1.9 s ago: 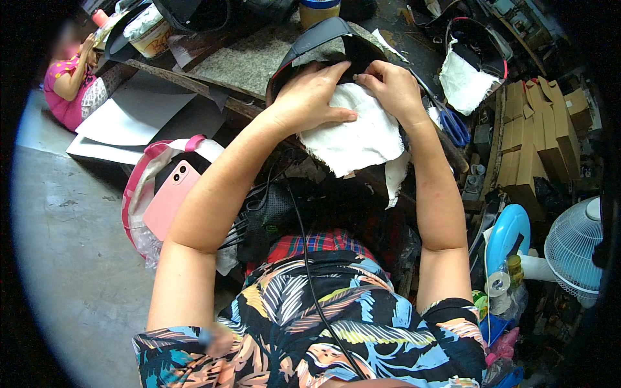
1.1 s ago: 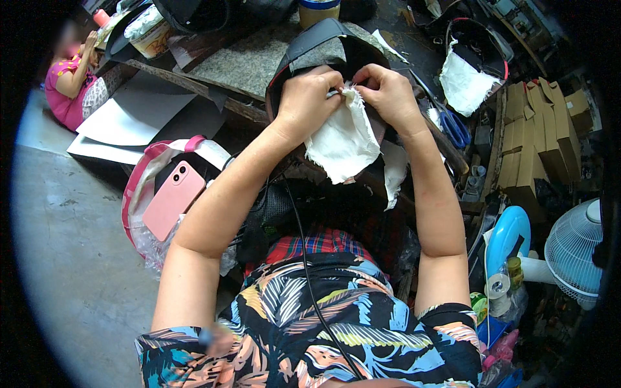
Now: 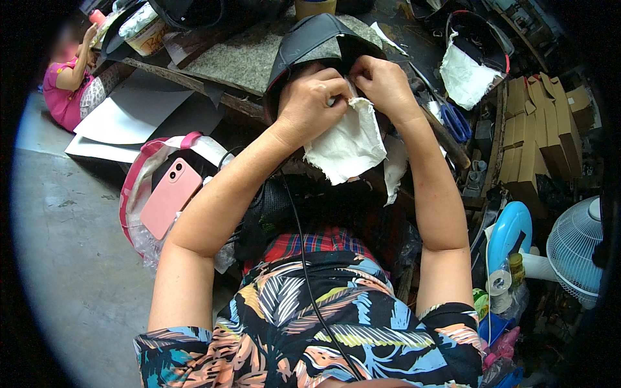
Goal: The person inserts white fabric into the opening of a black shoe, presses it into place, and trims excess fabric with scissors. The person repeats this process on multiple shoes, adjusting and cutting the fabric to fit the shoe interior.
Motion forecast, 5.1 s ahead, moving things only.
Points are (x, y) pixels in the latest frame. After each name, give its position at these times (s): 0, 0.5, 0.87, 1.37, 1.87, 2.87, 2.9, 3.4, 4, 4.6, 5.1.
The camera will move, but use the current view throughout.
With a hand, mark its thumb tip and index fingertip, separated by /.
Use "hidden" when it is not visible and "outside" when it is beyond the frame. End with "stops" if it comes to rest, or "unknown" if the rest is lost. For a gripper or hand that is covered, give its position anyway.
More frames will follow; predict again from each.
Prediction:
black shoe upper: (325, 54) (337, 48) (343, 57) (345, 56) (338, 54) (343, 60) (343, 60) (342, 57) (337, 54) (345, 59) (346, 58)
white frayed fabric piece: (346, 139) (347, 132) (341, 136) (340, 133) (352, 131) (344, 141) (345, 141) (346, 131) (355, 130) (323, 125) (322, 122)
left hand: (342, 100)/(344, 96) (348, 69)/(342, 64) (347, 84)/(344, 73) (342, 77)/(339, 74) (340, 73)/(336, 73) (343, 87)/(336, 80) (342, 86)/(335, 80) (336, 76)/(333, 76) (356, 84)/(344, 74) (340, 78)/(345, 75) (350, 76)/(347, 80)
right hand: (355, 77)/(355, 69) (367, 65)/(362, 68) (360, 87)/(361, 74) (357, 79)/(354, 71) (353, 83)/(354, 76) (354, 97)/(352, 90) (354, 98)/(352, 91) (354, 64)/(355, 78) (370, 78)/(361, 78) (356, 84)/(355, 73) (352, 79)/(359, 74)

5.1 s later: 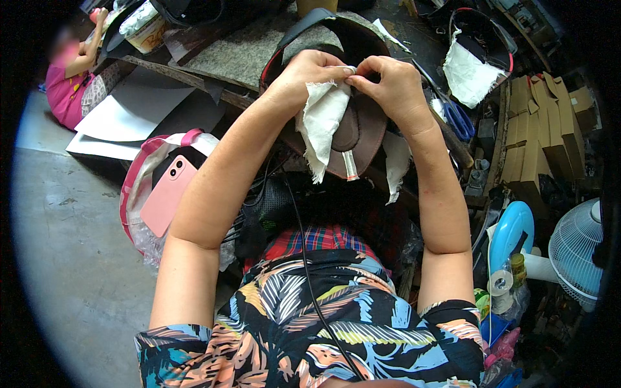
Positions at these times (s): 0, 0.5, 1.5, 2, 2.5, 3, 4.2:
black shoe upper: (347, 54) (350, 57) (351, 61) (344, 47) (346, 57) (342, 66) (350, 73)
white frayed fabric piece: (323, 119) (323, 119) (316, 131) (340, 134) (348, 144) (353, 149) (353, 161)
left hand: (352, 73)/(349, 77) (349, 77)/(347, 81) (350, 91)/(342, 93) (353, 67)/(363, 74) (349, 110)/(356, 84) (347, 125)/(343, 88) (351, 133)/(372, 109)
right hand: (353, 76)/(360, 70) (361, 69)/(365, 63) (383, 61)/(389, 54) (365, 83)/(365, 69) (369, 72)/(384, 75) (380, 83)/(385, 85) (376, 84)/(384, 85)

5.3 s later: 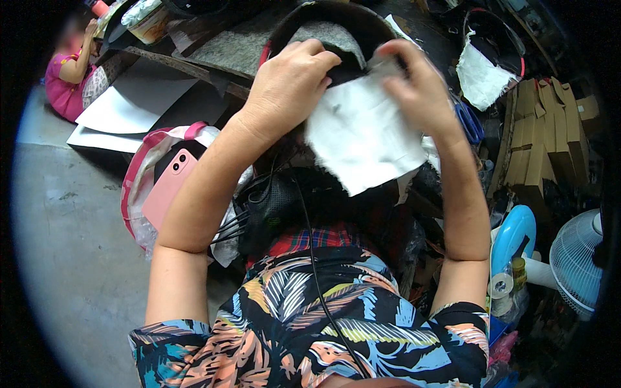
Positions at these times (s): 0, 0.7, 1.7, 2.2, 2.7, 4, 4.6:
black shoe upper: (344, 60) (363, 58) (363, 54) (360, 54) (358, 55) (362, 45) (362, 47)
white frayed fabric piece: (365, 134) (387, 101) (392, 107) (399, 100) (389, 100) (407, 86) (395, 102)
left hand: (326, 76)/(333, 60) (329, 86)/(343, 61) (360, 92)/(348, 74) (329, 74)/(323, 68) (347, 81)/(334, 73) (329, 86)/(328, 77) (326, 76)/(337, 75)
right hand: (385, 77)/(382, 49) (389, 107)/(379, 98) (370, 75)/(375, 49) (364, 98)/(361, 64) (378, 67)/(363, 85) (343, 93)/(347, 74) (355, 76)/(351, 80)

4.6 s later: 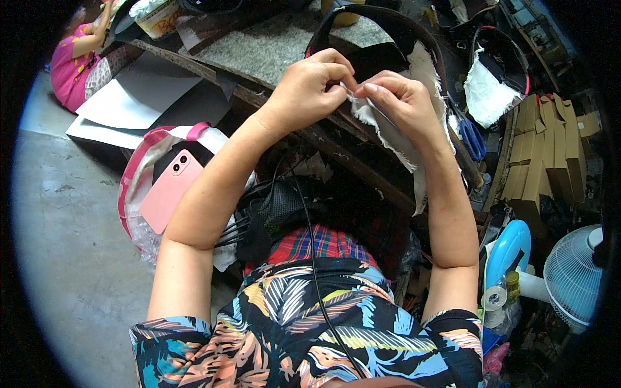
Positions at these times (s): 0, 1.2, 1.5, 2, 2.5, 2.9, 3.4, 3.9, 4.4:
white frayed fabric piece: (403, 116) (402, 119) (404, 122) (398, 122) (389, 123) (398, 120) (394, 120) stops
left hand: (336, 85)/(346, 85) (331, 94)/(329, 89) (338, 94)/(335, 91) (336, 84)/(317, 80) (320, 77)/(313, 84) (346, 71)/(338, 66) (346, 97)/(344, 84) (346, 91)/(341, 75) (343, 83)/(338, 74)
right hand: (365, 87)/(360, 91) (355, 114)/(354, 107) (353, 115)/(355, 107) (354, 115)/(357, 109) (348, 112)/(357, 101) (371, 79)/(364, 80) (379, 77)/(370, 83) (377, 78)/(368, 85) (362, 90)/(366, 88)

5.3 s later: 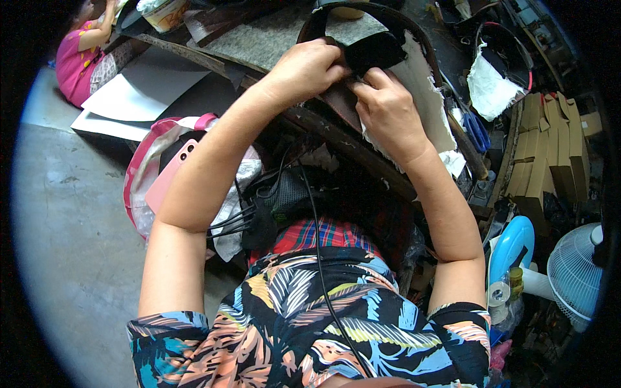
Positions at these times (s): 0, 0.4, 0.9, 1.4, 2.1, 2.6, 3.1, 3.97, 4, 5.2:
black shoe upper: (369, 54) (368, 54) (368, 55) (369, 53) (369, 54) (361, 50) (380, 69) (387, 76) (387, 75) (396, 79)
white frayed fabric piece: (423, 102) (423, 101) (423, 102) (424, 100) (424, 102) (372, 132) (394, 143) (407, 149) (407, 149) (420, 131)
blue-handled scissors: (470, 124) (470, 124) (470, 124) (470, 124) (470, 124) (470, 124) (468, 123) (447, 125) (449, 125) (417, 84)
left hand: (340, 70)/(334, 63) (334, 68)/(330, 60) (335, 66)/(328, 61) (344, 77)/(343, 61) (341, 68)/(333, 63) (345, 78)/(342, 60) (356, 92)/(356, 72) (371, 104)/(355, 82) (370, 101)/(354, 80) (367, 85)/(385, 83)
right hand: (362, 99)/(356, 89) (363, 100)/(356, 89) (360, 98)/(354, 85) (360, 97)/(357, 82) (365, 96)/(355, 82) (374, 102)/(366, 83) (480, 139)/(480, 130) (461, 153)/(483, 134) (461, 154)/(484, 135) (422, 110)/(435, 93)

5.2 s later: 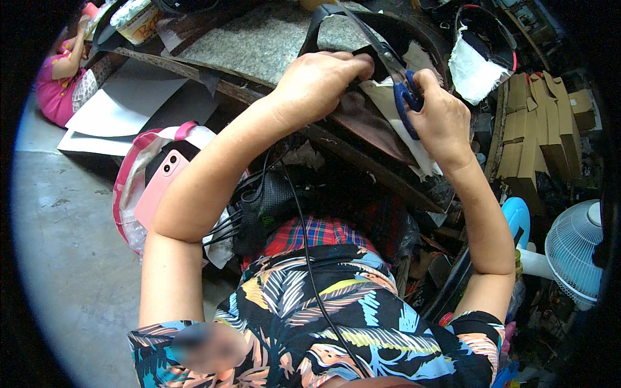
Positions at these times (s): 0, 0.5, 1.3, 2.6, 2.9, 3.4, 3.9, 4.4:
black shoe upper: (374, 70) (374, 60) (375, 60) (374, 60) (372, 54) (369, 54) stops
white frayed fabric piece: (403, 121) (414, 113) (416, 119) (409, 116) (417, 96) (389, 120) (399, 105) (399, 106)
blue-handled scissors: (396, 73) (430, 122) (428, 94) (462, 114) stops
left hand: (344, 79)/(362, 75) (348, 85)/(361, 76) (349, 73)/(348, 68) (346, 76)/(361, 65) (342, 65)/(358, 59) (341, 66)/(357, 58) (328, 86)/(337, 82) (339, 96)/(325, 81)
right hand: (403, 99)/(415, 81) (440, 146)/(461, 132) (450, 111)/(454, 85) (457, 108)/(459, 97) (372, 101)/(380, 79) (366, 93)/(356, 82) (363, 99)/(352, 86) (360, 99)/(352, 86)

